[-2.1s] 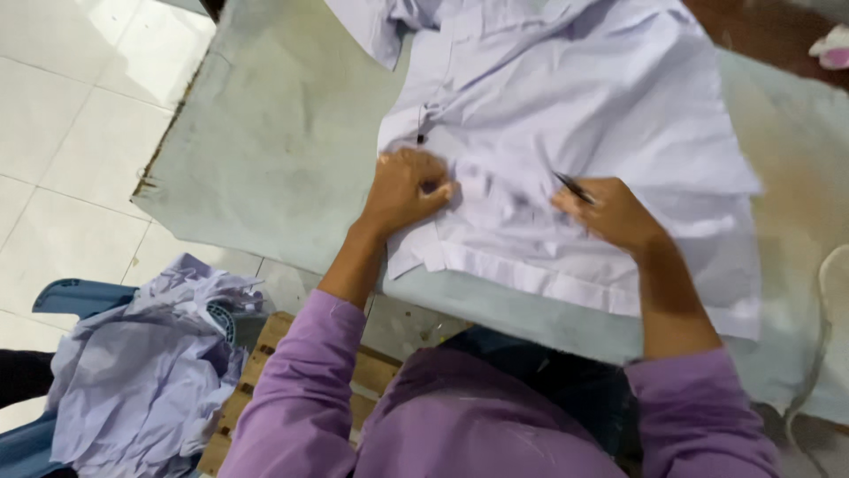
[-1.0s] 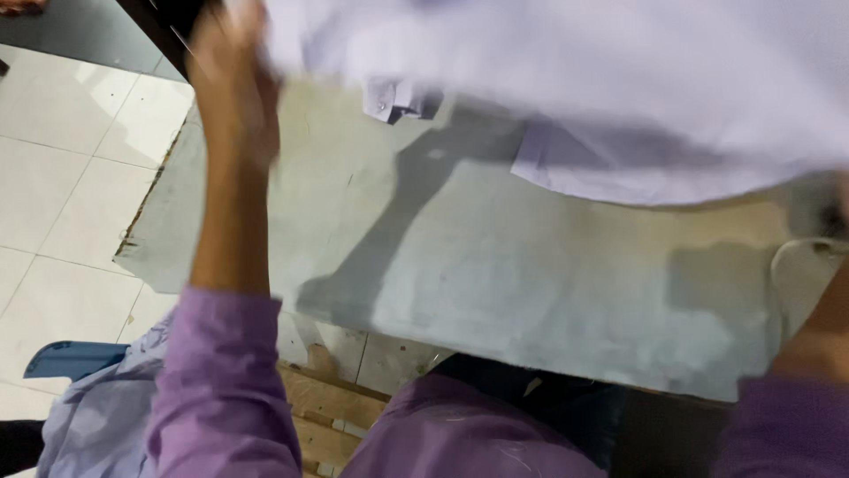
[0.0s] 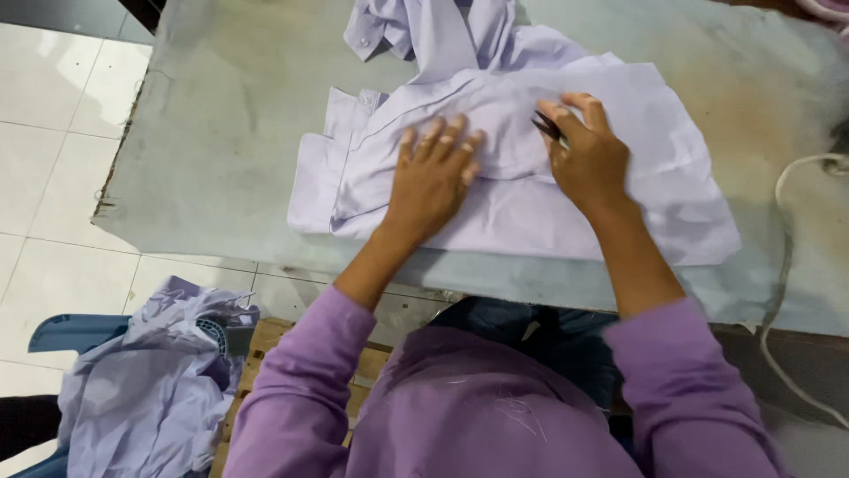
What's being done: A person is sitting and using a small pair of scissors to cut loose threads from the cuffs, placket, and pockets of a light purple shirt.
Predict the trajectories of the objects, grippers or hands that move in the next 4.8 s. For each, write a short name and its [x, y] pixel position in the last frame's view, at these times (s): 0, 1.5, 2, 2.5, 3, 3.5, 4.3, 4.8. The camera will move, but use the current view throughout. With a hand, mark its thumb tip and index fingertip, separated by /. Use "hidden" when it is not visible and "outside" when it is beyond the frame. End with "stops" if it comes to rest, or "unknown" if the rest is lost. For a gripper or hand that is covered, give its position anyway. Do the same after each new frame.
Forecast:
light purple long-sleeved shirt: [517, 153] [530, 143] [513, 142] [504, 141] [506, 141] [505, 141] [509, 139] [516, 136]
small thread scissors with blue handle: [553, 131] [517, 131] [485, 145] [470, 142] [459, 146] [459, 146] [541, 116] [559, 123]
left hand: [475, 168]/[479, 131] [449, 126]/[447, 130] [433, 117]/[438, 120] [432, 117]/[438, 122] [432, 115]/[438, 121] [431, 115]/[438, 122] [411, 165]/[410, 162] [496, 113]/[490, 113]
right hand: [549, 136]/[542, 107] [495, 142]/[498, 131] [485, 150]/[480, 134] [480, 142]/[476, 136] [470, 147]/[467, 147] [472, 151]/[464, 142] [520, 117]/[524, 119] [533, 125]/[535, 131]

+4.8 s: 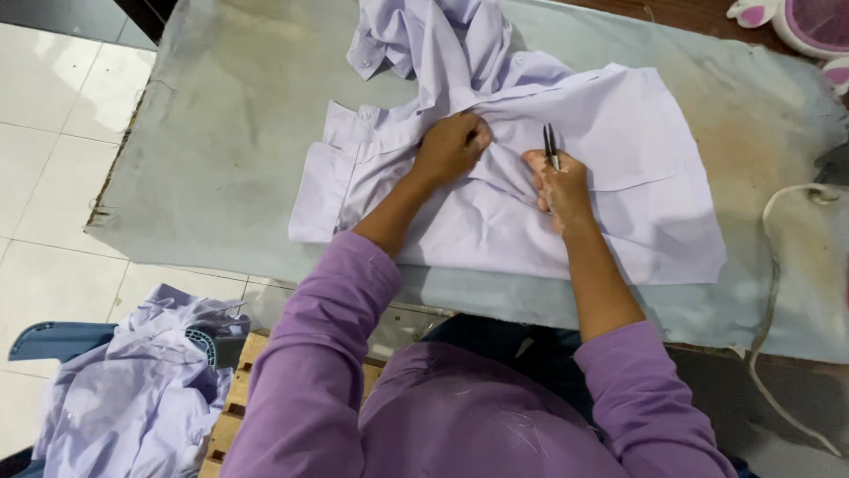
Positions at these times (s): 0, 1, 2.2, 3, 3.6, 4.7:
light purple long-sleeved shirt: [511, 162] [512, 163] [533, 180] [532, 185] [526, 184] [513, 175]
small thread scissors with blue handle: [552, 151] [583, 155] hidden [605, 206] [598, 203] [613, 247]
left hand: [491, 140]/[485, 139] [487, 276]/[486, 274] [401, 206]/[386, 178] [454, 209]/[446, 206] [277, 294]/[286, 318] [319, 187]/[299, 215]
right hand: [527, 152]/[529, 158] [560, 148]/[545, 150] [768, 182]/[779, 191] [581, 202]/[585, 208] [580, 195]/[579, 193] [606, 248]/[617, 241]

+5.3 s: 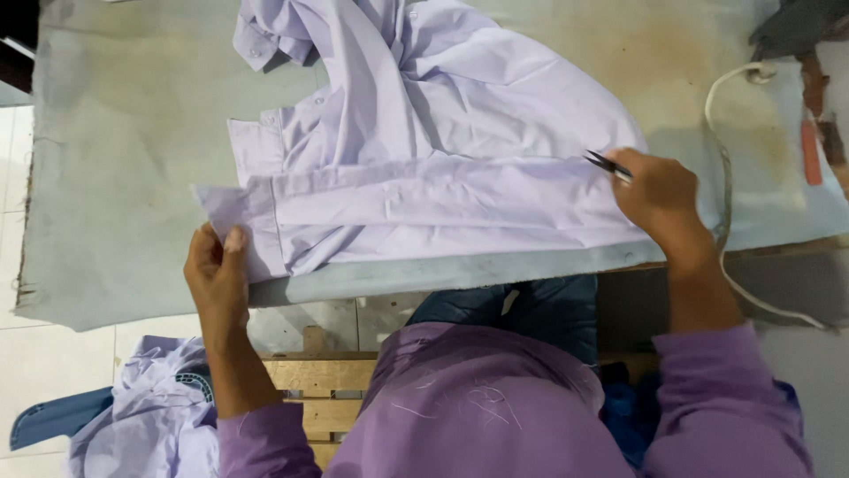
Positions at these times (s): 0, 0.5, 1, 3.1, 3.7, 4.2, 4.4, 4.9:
light purple long-sleeved shirt: [431, 146] [444, 152] [434, 153] outside [466, 88] [481, 97] [479, 93] [480, 102]
small thread scissors with blue handle: [614, 167] [578, 150] [625, 177] hidden [457, 223] [482, 264] [513, 201] [610, 185]
left hand: [237, 232]/[233, 251] [245, 237]/[250, 235] [245, 241]/[255, 233] outside [375, 230]/[398, 243] [402, 251]/[411, 258] [371, 242]/[383, 251] [348, 247]/[359, 257]
right hand: [614, 176]/[607, 161] [556, 157]/[560, 141] [595, 180]/[595, 202] unknown

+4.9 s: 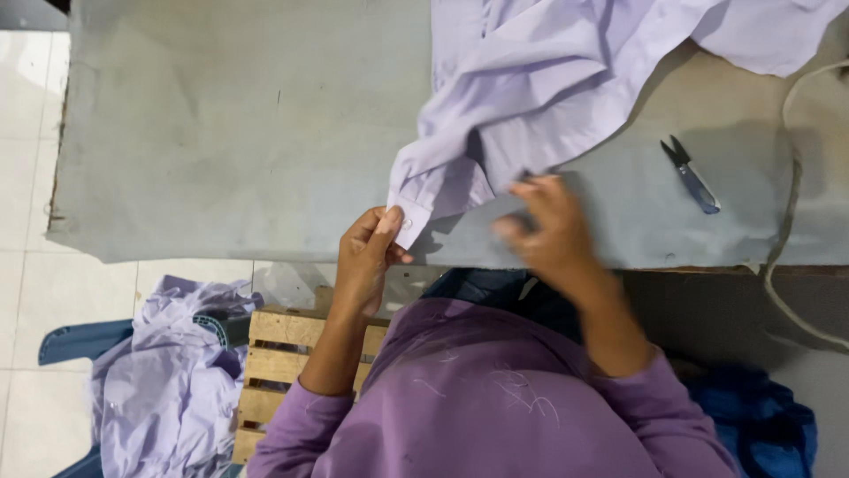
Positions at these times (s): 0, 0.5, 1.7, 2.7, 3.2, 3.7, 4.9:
light purple long-sleeved shirt: [564, 66] [574, 87] [540, 93] stops
left hand: [398, 210]/[407, 222] [349, 195]/[354, 211] [425, 282]/[414, 272] [398, 262]/[402, 252] [412, 278]/[425, 265] [412, 261]/[408, 250] [421, 256]/[404, 274]
right hand: [505, 216]/[516, 189] [461, 288]/[447, 281] [404, 201]/[396, 194] [408, 253]/[401, 234] [438, 232]/[418, 221] [423, 251]/[432, 245] [438, 246]/[436, 242]

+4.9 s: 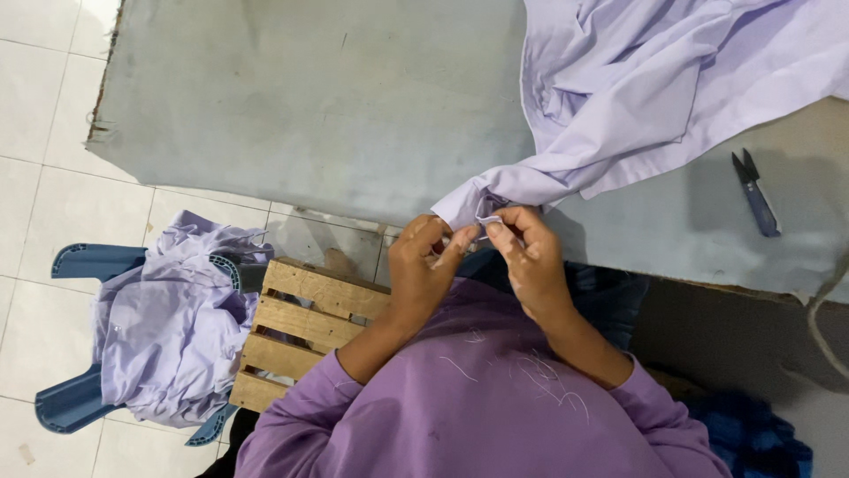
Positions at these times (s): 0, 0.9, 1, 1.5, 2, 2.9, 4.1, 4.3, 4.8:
left hand: [473, 228]/[452, 244] [480, 230]/[461, 241] [480, 230]/[463, 241] [488, 232]/[466, 243] [488, 235]/[459, 245] [467, 231]/[461, 231] [497, 214]/[480, 228] [499, 213]/[480, 231] [495, 208]/[475, 221]
right hand: [490, 222]/[487, 218] [495, 224]/[489, 222] [496, 224]/[490, 222] [503, 227]/[498, 223] [494, 235]/[493, 223] [479, 225]/[480, 218] [508, 213]/[516, 208] [510, 214]/[517, 209] [512, 220]/[507, 201]

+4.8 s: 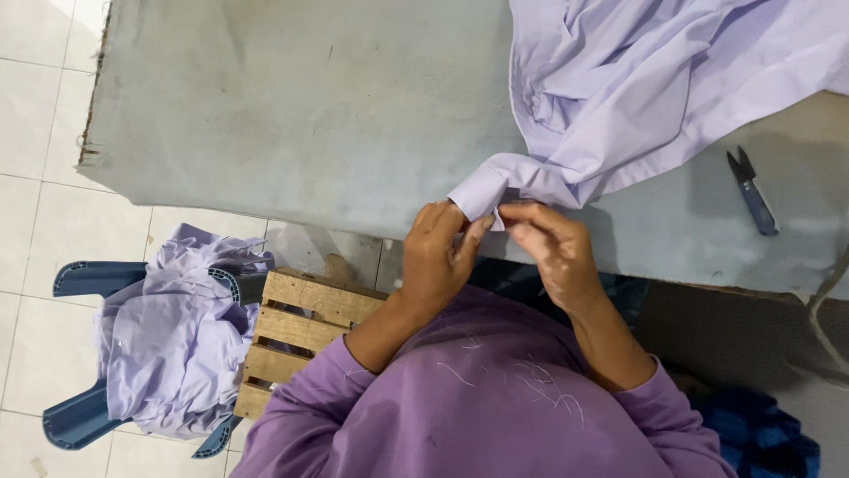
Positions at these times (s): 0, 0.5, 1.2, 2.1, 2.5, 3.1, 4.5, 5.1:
light purple long-sleeved shirt: [637, 77] [641, 73] [647, 67] [642, 63] [653, 63] [661, 54] [739, 12] [732, 9]
left hand: [486, 218]/[466, 232] [490, 211]/[466, 171] [509, 218]/[510, 207] [465, 171]/[471, 199] [489, 215]/[475, 213] [497, 218]/[477, 216] [491, 200]/[486, 217] [495, 191]/[491, 210]
right hand: [504, 229]/[499, 209] [511, 208]/[509, 199] [523, 220]/[531, 212] [518, 226]/[525, 221] [508, 212]/[517, 208] [529, 218]/[511, 213] [506, 210]/[510, 220] [511, 203]/[515, 199]

